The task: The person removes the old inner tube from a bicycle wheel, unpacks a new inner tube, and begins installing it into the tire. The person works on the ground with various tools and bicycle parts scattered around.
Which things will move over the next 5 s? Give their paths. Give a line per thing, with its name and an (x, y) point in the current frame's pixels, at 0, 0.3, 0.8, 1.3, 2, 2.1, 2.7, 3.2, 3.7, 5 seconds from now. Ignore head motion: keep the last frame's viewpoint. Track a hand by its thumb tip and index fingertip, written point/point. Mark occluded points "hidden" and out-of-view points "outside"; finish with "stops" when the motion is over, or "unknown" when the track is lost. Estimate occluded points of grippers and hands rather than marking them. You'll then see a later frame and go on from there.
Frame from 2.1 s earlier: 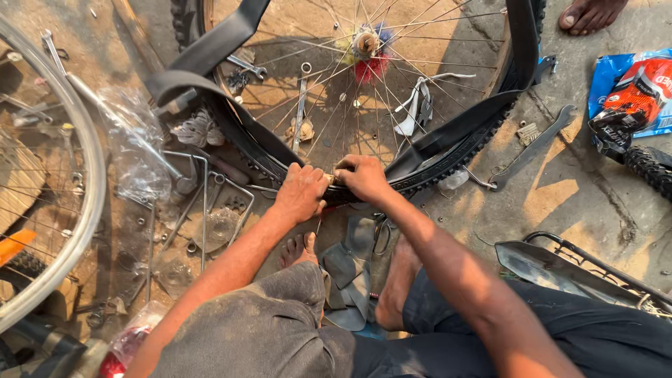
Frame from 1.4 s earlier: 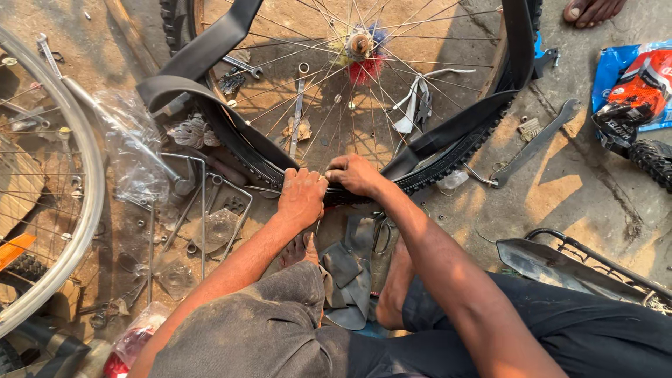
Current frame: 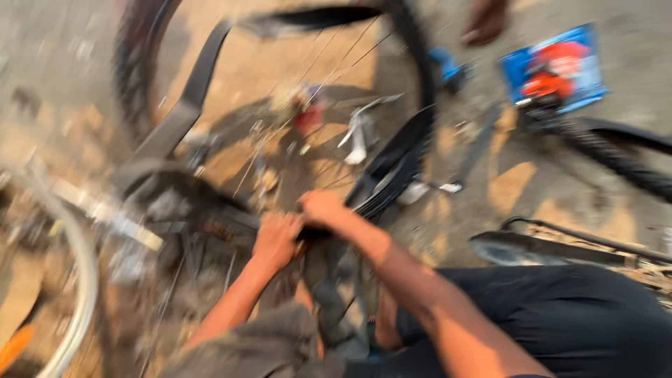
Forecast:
bicycle wheel with knobby black tire: (294, 103) (305, 103) (309, 104) (303, 90) (292, 83) (293, 84) (293, 84) (292, 88) (290, 87) (274, 64)
black inner tube: (394, 158) (404, 164) (406, 167) (398, 145) (388, 137) (389, 134) (393, 137) (390, 148) (393, 132) (378, 115)
left hand: (302, 240)/(301, 216) (308, 249)/(302, 234) (304, 238)/(300, 236) (296, 210)/(291, 207) (286, 217)/(283, 206) (288, 218)/(285, 204) (283, 216)/(281, 211) (286, 232)/(284, 219) (287, 224)/(282, 209) (283, 211)/(276, 201)
right hand: (302, 215)/(305, 207) (322, 249)/(315, 231) (320, 253)/(311, 233) (307, 212)/(303, 198) (293, 212)/(287, 201) (294, 212)/(288, 199) (297, 219)/(292, 211) (289, 226)/(288, 218) (309, 200)/(304, 199) (463, 125)/(455, 123)

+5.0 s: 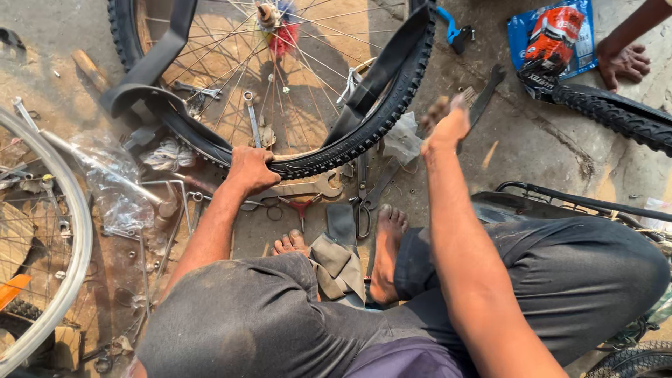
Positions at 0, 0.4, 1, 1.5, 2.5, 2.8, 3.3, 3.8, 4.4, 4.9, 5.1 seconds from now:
bicycle wheel with knobby black tire: (273, 19) (282, 28) (283, 21) (270, 18) (292, 49) (291, 47) (292, 50) (294, 49) (294, 43) (299, 42) (300, 44)
black inner tube: (378, 79) (386, 93) (386, 90) (379, 76) (394, 108) (392, 107) (393, 109) (392, 105) (393, 104) (401, 101) (400, 104)
small silver wrench: (437, 151) (437, 151) (437, 151) (434, 149) hidden hidden (289, 177) (299, 180) (297, 182) (297, 184) (303, 186)
left hand: (279, 175)/(272, 165) (282, 184)/(275, 171) (292, 183)/(267, 167) (296, 182)/(271, 170) (290, 206)/(286, 198) (288, 207)/(285, 197) (288, 197)/(286, 191) (292, 202)/(288, 194) (292, 189)/(289, 186) (299, 202)/(296, 190) (302, 203)/(296, 193)
right hand: (463, 91)/(454, 90) (356, 170)/(361, 166) (363, 167)/(365, 165) (420, 152)/(426, 138) (318, 187)/(316, 187) (314, 189)/(315, 189) (308, 185)/(303, 185) (312, 190)/(310, 186) (296, 191)/(300, 191) (311, 191)/(310, 189) (325, 189)/(323, 187)

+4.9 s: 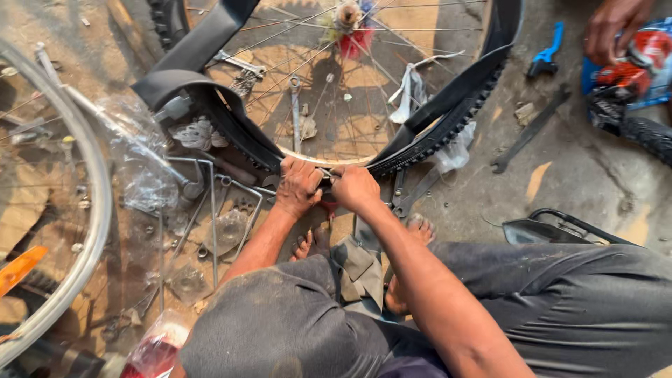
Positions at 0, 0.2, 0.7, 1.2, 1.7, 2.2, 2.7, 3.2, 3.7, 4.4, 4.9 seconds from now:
bicycle wheel with knobby black tire: (348, 17) (349, 19) (348, 21) (347, 23) (348, 24) (345, 22) (343, 21) (348, 32) (349, 37) (349, 37) (333, 49)
black inner tube: (446, 100) (445, 102) (446, 105) (446, 109) (444, 110) (439, 105) (442, 102) (444, 113) (448, 117) (440, 126) (426, 137)
small silver wrench: (328, 174) (335, 177) (334, 179) (332, 181) (334, 178) (333, 182) (333, 185) (333, 189) (338, 191) (267, 140) (255, 141)
left hand: (320, 189)/(320, 177) (323, 191)/(320, 180) (323, 194)/(319, 182) (321, 196)/(319, 183) (322, 195)/(320, 183) (318, 185)/(320, 179) (329, 194)/(321, 181) (324, 201)/(320, 194) (326, 210)/(321, 198) (303, 210)/(302, 200) (295, 218)/(287, 204)
right hand: (335, 180)/(332, 177) (350, 179)/(347, 177) (346, 179)/(346, 180) (349, 180)/(346, 179) (341, 184)/(341, 178) (335, 184)/(333, 178) (352, 180)/(344, 177) (352, 185)/(350, 185) (352, 195)/(354, 187) (285, 139)/(282, 132) (277, 144)/(271, 136)

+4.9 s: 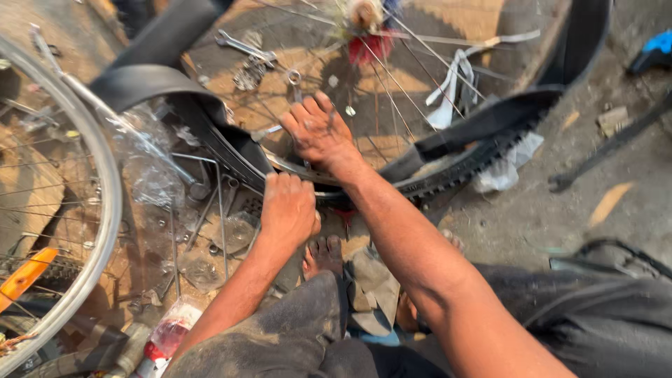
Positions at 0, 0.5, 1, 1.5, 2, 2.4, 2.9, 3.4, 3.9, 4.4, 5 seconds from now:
bicycle wheel with knobby black tire: (364, 17) (362, 13) (371, 16) (370, 15) (370, 14) (372, 16) (367, 8) (370, 10) outside outside outside
black inner tube: (467, 131) (473, 123) (479, 120) (477, 120) (475, 121) (478, 117) (478, 114) (482, 112) (480, 105) (476, 92) (514, 88)
small silver wrench: (269, 131) (278, 132) (280, 133) (286, 136) (282, 132) (287, 134) (283, 138) (348, 191) (341, 180) (343, 170) hidden
left hand: (311, 210)/(303, 196) (316, 213)/(324, 193) (326, 208)/(320, 197) (334, 210)/(333, 190) (328, 208)/(327, 194) (327, 200)/(328, 195) (330, 200)/(325, 187) (331, 202)/(326, 194) (330, 189)/(330, 184) (332, 183)/(330, 172) (332, 184)/(324, 172)
right hand: (296, 130)/(289, 121) (302, 132)/(296, 122) (305, 132)/(301, 124) (312, 138)/(304, 123) (308, 131)/(300, 115) (311, 134)/(303, 120) (308, 132)/(301, 125) (358, 187)/(370, 185) (350, 190)/(352, 177) (354, 170)/(358, 165) (468, 104)/(458, 87)

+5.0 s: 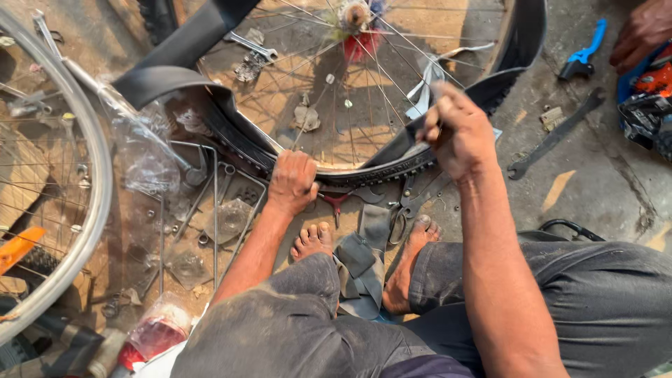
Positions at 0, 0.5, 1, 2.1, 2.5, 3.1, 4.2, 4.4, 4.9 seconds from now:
bicycle wheel with knobby black tire: (355, 17) (331, 6) (323, 9) outside outside (343, 0) stops
black inner tube: (478, 97) (427, 91) (420, 76) (428, 76) (438, 83) (449, 85) (441, 79) (440, 89) (450, 83)
small clear plastic bag: (474, 151) (474, 151) (480, 131) (533, 79) stops
left hand: (317, 185)/(310, 172) (314, 176)/(307, 145) (320, 177)/(308, 135) (319, 155)/(313, 113) (306, 138)/(309, 130) (308, 129)/(311, 112) (315, 133)/(301, 91) (316, 140)/(298, 94) (333, 146)/(303, 110)
right hand: (442, 106)/(432, 92) (532, 138)/(519, 137) (447, 138)/(472, 138) (398, 164)/(400, 149) (413, 155)/(418, 154) (321, 144)/(323, 140) (324, 139)/(326, 137) (324, 146)/(324, 142) (341, 132)/(344, 126)

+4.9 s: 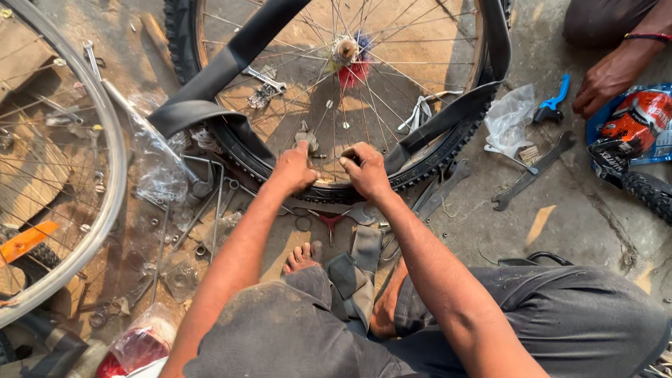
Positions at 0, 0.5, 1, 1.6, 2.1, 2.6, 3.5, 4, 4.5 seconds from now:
bicycle wheel with knobby black tire: (345, 50) (345, 50) (347, 50) (351, 53) (349, 58) (352, 56) (359, 57) stops
black inner tube: (441, 123) (437, 125) (441, 124) (441, 130) (440, 132) (443, 132) (409, 168) stops
left hand: (333, 174)/(307, 140) (329, 173)/(307, 140) (335, 174)/(313, 144) (330, 208)/(326, 178) (327, 204)/(326, 193) (316, 203)/(319, 186) (215, 130)/(250, 134) (197, 140)/(242, 136) (199, 141)/(242, 135)
right hand: (341, 161)/(344, 156) (339, 159)/(344, 156) (340, 159)/(345, 156) (279, 170)/(286, 159) (264, 167)/(269, 161) (319, 163)/(309, 149) (289, 170)/(287, 152) (273, 159)/(281, 158) (268, 157)/(281, 157)

